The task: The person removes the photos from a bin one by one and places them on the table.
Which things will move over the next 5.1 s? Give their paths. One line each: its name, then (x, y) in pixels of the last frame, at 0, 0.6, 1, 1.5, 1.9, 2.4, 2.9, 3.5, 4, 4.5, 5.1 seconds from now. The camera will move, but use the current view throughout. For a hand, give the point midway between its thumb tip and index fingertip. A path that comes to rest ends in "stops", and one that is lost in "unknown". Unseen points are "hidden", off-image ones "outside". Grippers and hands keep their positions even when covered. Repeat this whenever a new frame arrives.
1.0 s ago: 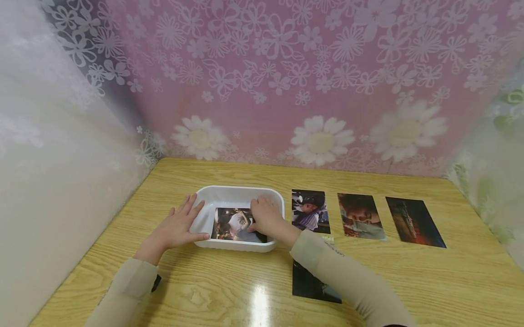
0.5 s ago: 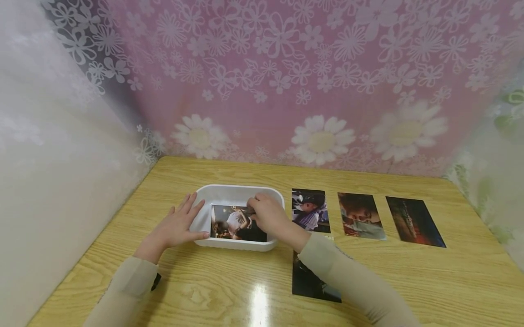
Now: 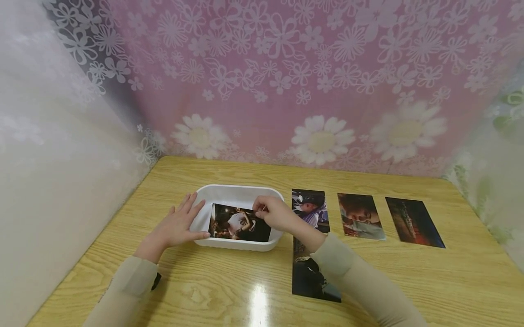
photo of embracing dancers, man in white T-shirt: (241, 223) (269, 196) (310, 213) (347, 241) (374, 262) (375, 271) stops
right hand: (260, 212) (298, 207) (338, 226) unknown

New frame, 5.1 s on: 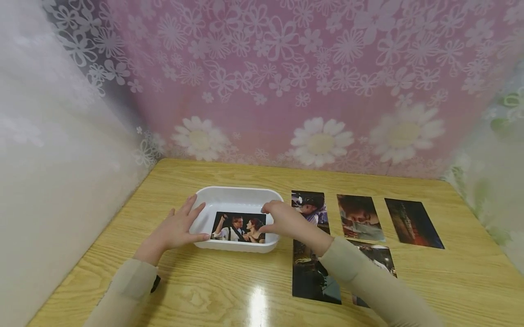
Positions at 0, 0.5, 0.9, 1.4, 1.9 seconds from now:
photo of dancing couple, man in suspenders: (239, 228) (239, 228) (238, 228) (237, 225) (256, 208)
right hand: (266, 221) (259, 234) (261, 231) (259, 216) (290, 209)

